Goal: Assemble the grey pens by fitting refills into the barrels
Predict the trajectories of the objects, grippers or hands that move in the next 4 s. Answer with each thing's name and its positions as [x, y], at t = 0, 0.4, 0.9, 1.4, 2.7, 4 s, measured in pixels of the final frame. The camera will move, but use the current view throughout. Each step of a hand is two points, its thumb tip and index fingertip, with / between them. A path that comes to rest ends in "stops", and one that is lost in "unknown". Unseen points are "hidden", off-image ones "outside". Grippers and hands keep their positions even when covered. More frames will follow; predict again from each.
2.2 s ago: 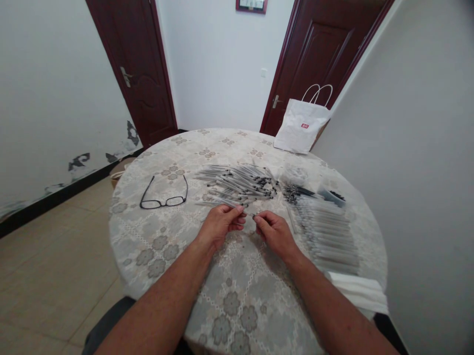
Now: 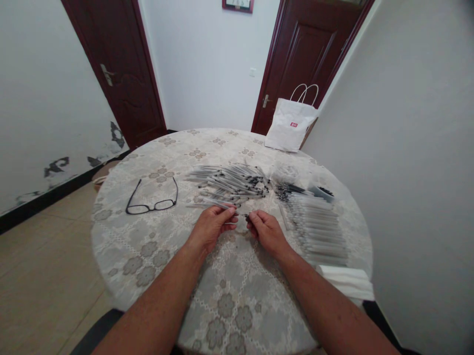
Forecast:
grey pen barrel: [223, 210] [223, 210] [220, 209] [216, 202] [238, 216] [238, 231]
left hand: [235, 209]/[234, 209] [236, 210]/[235, 209] [230, 203]/[227, 206] [226, 199]/[219, 202] [244, 210]/[239, 209] [244, 234]/[251, 228]
right hand: [252, 213]/[249, 223] [251, 214]/[248, 223] [249, 218]/[251, 216] [253, 215]/[253, 214] [257, 229]/[253, 228] [275, 203]/[271, 198]

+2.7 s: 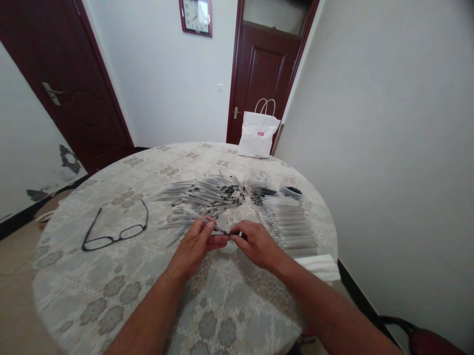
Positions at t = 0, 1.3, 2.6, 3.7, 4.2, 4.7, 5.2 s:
grey pen barrel: [213, 230] [215, 244] [213, 256] [296, 245] [297, 248] hidden hidden
left hand: [217, 223]/[214, 223] [220, 246]/[227, 239] [220, 232]/[226, 234] [220, 227]/[218, 231] [216, 225]/[213, 228] [195, 219]/[193, 216] [180, 219]/[178, 215]
right hand: [232, 239]/[228, 238] [247, 210]/[244, 205] [254, 202]/[252, 202] [300, 245]/[294, 242] [306, 238]/[299, 234] [258, 247]/[249, 243] [214, 223]/[209, 217]

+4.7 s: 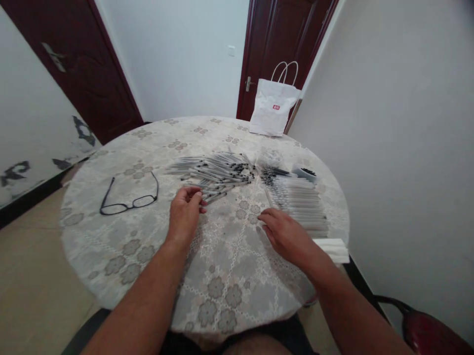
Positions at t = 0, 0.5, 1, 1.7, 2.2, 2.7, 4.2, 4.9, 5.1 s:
left hand: [202, 194]/[200, 191] [188, 193]/[186, 188] [198, 196]/[197, 194] [210, 198]/[207, 198] [210, 199]/[205, 199] [209, 200]/[205, 199] [208, 200]/[206, 201] [213, 203]/[212, 202] [214, 205]/[213, 202]
right hand: [266, 225]/[256, 221] [222, 199]/[216, 192] [231, 205]/[230, 205] [228, 209]/[228, 217] [229, 210]/[227, 212] [229, 208]/[227, 211] [231, 206]/[228, 216] [233, 210]/[230, 209] [233, 209]/[231, 207]

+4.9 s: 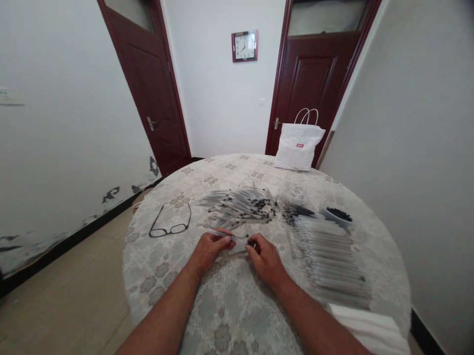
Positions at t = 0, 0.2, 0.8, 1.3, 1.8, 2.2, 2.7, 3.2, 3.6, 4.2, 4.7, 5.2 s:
grey pen barrel: [222, 233] [223, 234] [220, 238] [218, 237] [219, 235] [221, 232] [222, 226] [224, 228] [225, 229] [229, 230] [218, 227] [238, 223]
thin pen refill: hidden hidden hidden hidden hidden hidden hidden hidden hidden [250, 249] [275, 239] hidden
left hand: [232, 238]/[232, 236] [233, 240]/[233, 236] [228, 241]/[226, 239] [230, 241]/[229, 238] [229, 238]/[229, 235] [227, 232]/[227, 231] [224, 224]/[222, 226] [225, 225]/[224, 226] [232, 231]/[226, 227] [238, 238]/[234, 234] [228, 228]/[225, 226] [239, 241]/[242, 235]
right hand: [250, 248]/[248, 246] [250, 247]/[249, 245] [249, 241]/[247, 247] [250, 240]/[248, 246] [250, 244]/[248, 242] [249, 243]/[245, 241] [250, 242]/[245, 237] [306, 232]/[300, 232] [350, 202]/[346, 195] [249, 256]/[245, 252] [294, 244]/[290, 245] [324, 210]/[321, 211]

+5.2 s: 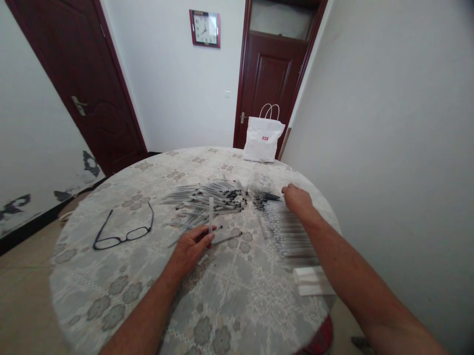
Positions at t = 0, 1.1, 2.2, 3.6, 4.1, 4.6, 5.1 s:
grey pen barrel: [211, 217] [226, 242] [225, 241] [240, 255] [302, 253] [301, 259] hidden
grey pen barrel: [225, 239] hidden hidden [219, 232] [224, 237] [228, 238] [228, 228]
left hand: [213, 235]/[215, 229] [223, 249]/[225, 253] [217, 243]/[225, 248] [216, 239]/[218, 243] [215, 245]/[216, 238] [217, 247]/[218, 243] [214, 239]/[218, 234]
right hand: [287, 195]/[284, 196] [222, 242]/[222, 244] [234, 241]/[229, 243] [237, 258]/[234, 255] [318, 257]/[311, 254] [318, 263]/[310, 259] [262, 235]/[259, 218]

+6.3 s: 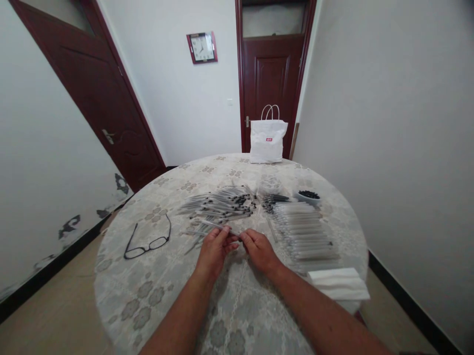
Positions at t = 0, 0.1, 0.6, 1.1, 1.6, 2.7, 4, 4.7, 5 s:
grey pen barrel: [224, 231] [221, 229] [225, 235] [222, 230] [220, 229] [218, 230] [215, 227] [215, 224] [219, 227]
right hand: [242, 234]/[242, 247] [241, 237]/[241, 246] [245, 233]/[244, 247] [242, 237]/[243, 239] [245, 234]/[246, 245] [242, 237]/[243, 241] [257, 241]/[254, 241] [272, 214]/[269, 212] [242, 243]/[238, 241]

